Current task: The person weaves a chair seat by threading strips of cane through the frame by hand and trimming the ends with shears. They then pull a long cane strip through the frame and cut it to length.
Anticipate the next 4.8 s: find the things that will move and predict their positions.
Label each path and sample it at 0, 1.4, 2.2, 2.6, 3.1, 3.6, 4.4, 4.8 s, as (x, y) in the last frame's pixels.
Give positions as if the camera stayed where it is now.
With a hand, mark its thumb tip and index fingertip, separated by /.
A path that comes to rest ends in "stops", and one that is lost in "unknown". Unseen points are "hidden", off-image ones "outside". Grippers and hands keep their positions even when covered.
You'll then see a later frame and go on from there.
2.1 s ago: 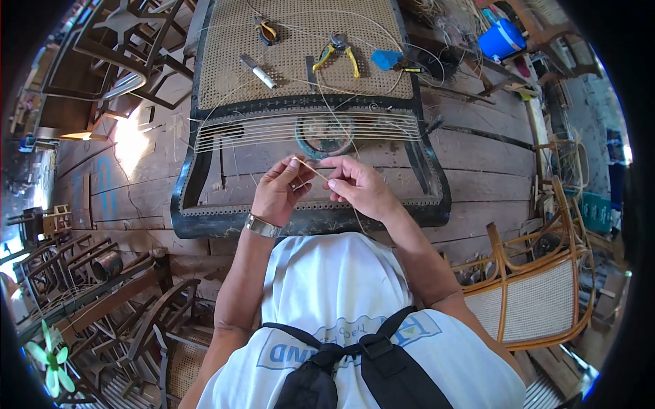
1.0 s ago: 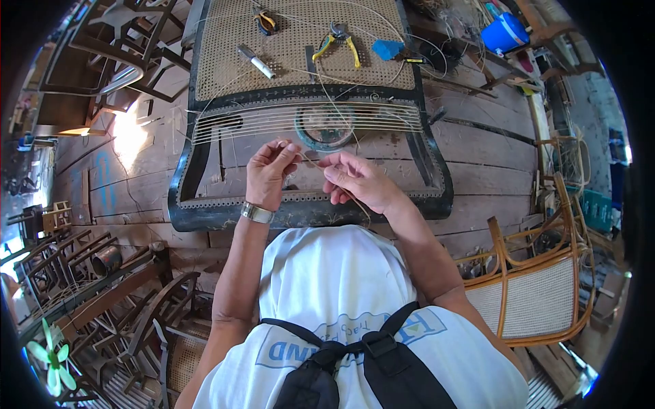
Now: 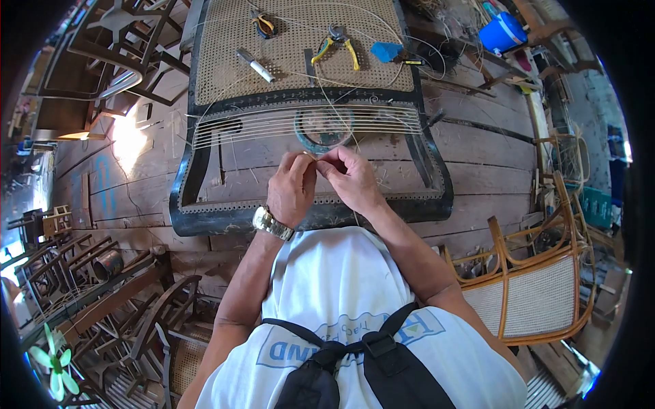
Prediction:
long loose cane strip: (325, 162) (334, 164) (330, 164) (315, 157) (318, 137) (327, 139) (323, 148) (309, 159)
pale cane weaving strand: (220, 93) (220, 93) (220, 93) (220, 93) (220, 93) (219, 112) (234, 154) (232, 145)
left hand: (311, 167)/(313, 160) (315, 163)/(317, 164) (314, 162)/(317, 167) (295, 156)/(299, 160) (250, 117)/(247, 112) (243, 80)/(248, 81) (272, 162)/(280, 160) (270, 150)/(279, 150)
right hand: (319, 164)/(321, 162) (333, 168)/(334, 166) (326, 169)/(325, 166) (313, 162)/(311, 158) (320, 141)/(320, 142) (331, 143)/(332, 144) (321, 152)/(320, 152) (305, 161)/(303, 161)

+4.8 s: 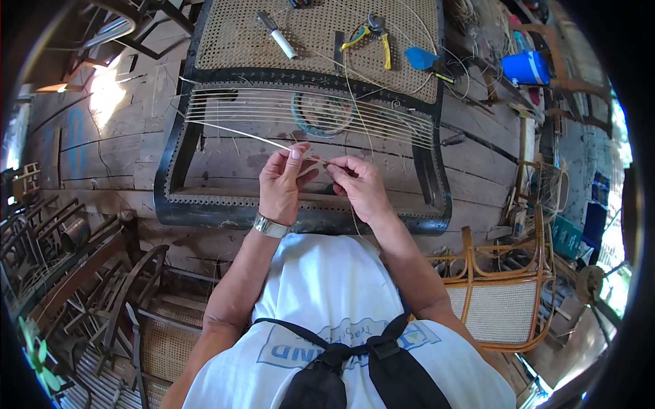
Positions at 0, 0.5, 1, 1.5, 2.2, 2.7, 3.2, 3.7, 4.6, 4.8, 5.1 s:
long loose cane strip: (334, 167) (335, 167) (333, 183) (322, 186) (319, 197) (314, 201) (313, 204) (301, 195) (286, 198) stops
pale cane weaving strand: (248, 135) (250, 132) (248, 140) (245, 145) (242, 156) (244, 162) (236, 158) (229, 155) (219, 155) (222, 156) (223, 158)
left hand: (295, 150)/(303, 151) (298, 149)/(308, 152) (301, 162)/(306, 161) (297, 166)/(303, 165) (293, 186)/(298, 184) (293, 196)/(292, 195) (279, 186)/(277, 188) (269, 181)/(266, 185) (253, 179)/(258, 182) (258, 183)/(258, 185) (253, 185)/(255, 182)
right hand: (330, 168)/(325, 166) (332, 170)/(332, 162) (328, 179)/(329, 163) (317, 190)/(322, 187) (312, 190)/(312, 196) (309, 198)/(309, 202) (305, 199)/(309, 207) (292, 188)/(289, 185) (286, 196)/(286, 195) (286, 196)/(284, 195) (282, 198)/(280, 201)

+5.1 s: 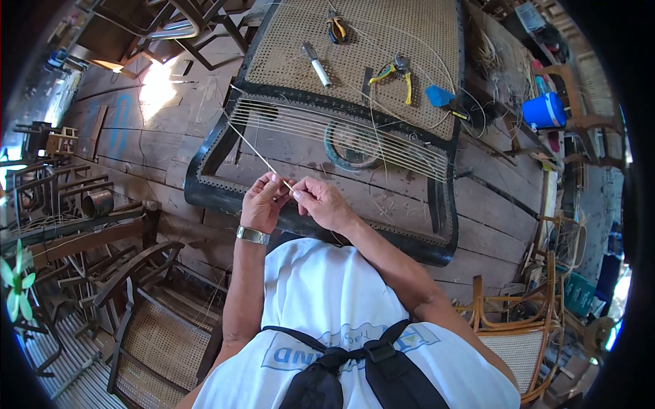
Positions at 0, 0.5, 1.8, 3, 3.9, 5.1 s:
long loose cane strip: (299, 195) (307, 196) (310, 184) (308, 191) (299, 200) (296, 211)
left hand: (274, 177)/(276, 176) (283, 181)/(283, 179) (237, 142)/(243, 143) (290, 170)/(293, 174) (283, 188)/(290, 188) (287, 198)/(292, 191)
right hand: (296, 193)/(294, 196) (303, 194)/(300, 198) (312, 183)/(307, 189) (306, 187)/(304, 194) (298, 197)/(294, 201) (303, 199)/(305, 207)

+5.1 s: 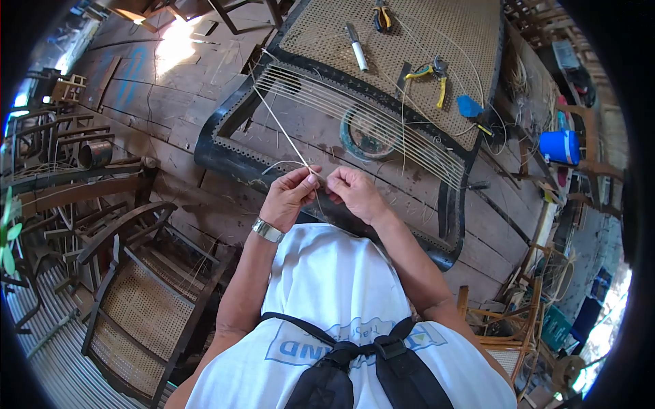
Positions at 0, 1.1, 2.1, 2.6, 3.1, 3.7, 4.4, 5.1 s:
long loose cane strip: (317, 190) (316, 184) (318, 189) (317, 191) (316, 190) (315, 190) (320, 190) (328, 181)
right hand: (327, 180)/(327, 188) (315, 173)/(312, 167) (317, 174)/(317, 172) (319, 176)/(317, 174) (318, 175)/(318, 173) (317, 175)/(317, 173) (322, 154)/(324, 157) (324, 176)/(323, 175)

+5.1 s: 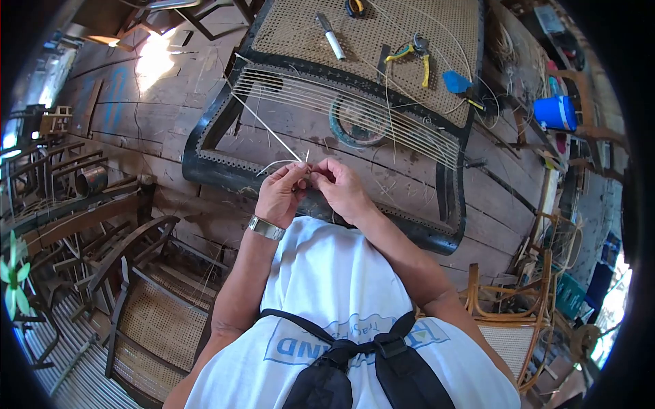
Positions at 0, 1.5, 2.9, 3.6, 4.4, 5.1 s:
long loose cane strip: (315, 180) (327, 190) (330, 188) (322, 189) (357, 215) (348, 180)
pale cane weaving strand: (266, 127) (261, 115) (265, 114) (258, 113) (253, 103) (251, 99)
left hand: (300, 165)/(304, 164) (323, 163)/(315, 163) (326, 162)/(319, 158) (310, 178)/(305, 169) (321, 165)/(319, 159) (296, 143)/(295, 140)
right hand: (311, 175)/(310, 174) (328, 185)/(322, 179) (330, 186)/(321, 177) (321, 188)/(321, 193) (380, 238)/(380, 246) (343, 7)/(364, 0)

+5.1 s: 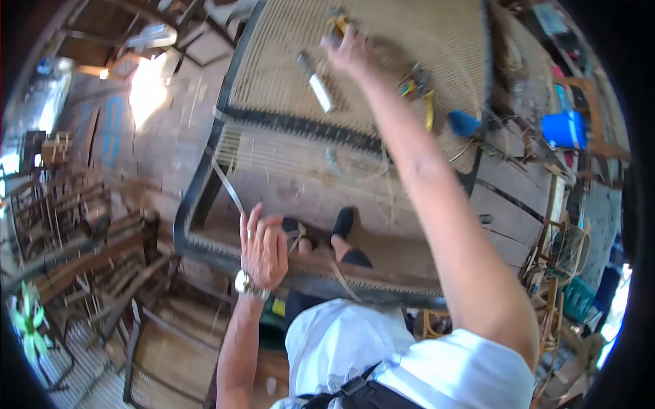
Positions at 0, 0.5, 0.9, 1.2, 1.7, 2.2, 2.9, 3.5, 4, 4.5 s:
long loose cane strip: (338, 272) (330, 255) (342, 270) (323, 272) (303, 291) (308, 291) (308, 287) (297, 292) (312, 277) (308, 269)
pale cane weaving strand: (228, 187) (231, 188) (234, 198) (229, 207) (211, 216) (213, 218) (211, 215) (217, 210) (241, 186) (251, 184)
orange and black pliers: (339, 27) (363, 61) (413, 233) (333, 312) (290, 296) (286, 285) (286, 288) (279, 298) (383, 158) (356, 66)
left hand: (282, 234)/(281, 230) (274, 230)/(272, 229) (287, 237)/(287, 236) (285, 250)/(286, 247) (268, 262)/(272, 254) (276, 266)/(277, 262) (274, 264)/(276, 262) (268, 267)/(266, 265) (286, 248)/(289, 243) (271, 237)/(260, 225)
right hand: (328, 41)/(353, 29) (345, 49)/(347, 58) (401, 245)/(405, 240) (318, 325)/(325, 319) (270, 314)/(277, 308) (267, 303)/(276, 299) (269, 301)/(282, 302) (266, 308)/(267, 301) (379, 170)/(380, 173) (374, 72)/(400, 71)

